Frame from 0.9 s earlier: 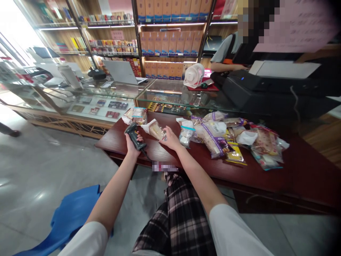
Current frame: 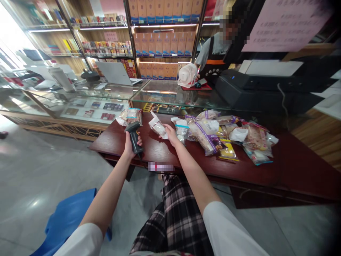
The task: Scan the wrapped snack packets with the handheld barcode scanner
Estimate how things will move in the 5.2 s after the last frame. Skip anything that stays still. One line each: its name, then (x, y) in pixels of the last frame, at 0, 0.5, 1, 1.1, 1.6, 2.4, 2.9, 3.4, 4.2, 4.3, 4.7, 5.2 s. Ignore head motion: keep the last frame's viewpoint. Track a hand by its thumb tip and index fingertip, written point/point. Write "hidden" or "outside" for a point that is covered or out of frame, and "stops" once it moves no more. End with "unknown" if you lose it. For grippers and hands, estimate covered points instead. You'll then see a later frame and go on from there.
white-wrapped beige snack packet: (158, 126) (161, 124) (164, 115) (166, 118) (169, 120) (169, 120) (169, 120) (169, 120) (169, 120) (169, 120) (169, 120) hidden
clear snack packet with blue edge: (133, 114) (133, 114) (133, 114) (133, 114) (133, 114) (135, 116) (146, 119) (146, 119) (156, 130) (158, 128) (157, 127) (169, 119)
left hand: (127, 131)/(139, 132) (137, 129)/(147, 137) (132, 129)/(143, 134) (128, 129)/(140, 132) (120, 135)/(130, 133) (119, 135)/(130, 133) (119, 135)/(129, 133) (120, 134)/(130, 133) (122, 133)/(132, 133) (124, 132)/(135, 132) (135, 129)/(145, 135) (131, 129)/(143, 132)
right hand: (164, 126)/(161, 124) (163, 126)/(163, 121) (166, 129)/(164, 122) (166, 132)/(164, 125) (162, 132)/(168, 126) (140, 125)/(141, 123) (144, 129)/(144, 124) (139, 128)/(140, 120) (159, 136)/(160, 129) (162, 135)/(162, 126) (163, 134)/(160, 124) (169, 128)/(174, 117)

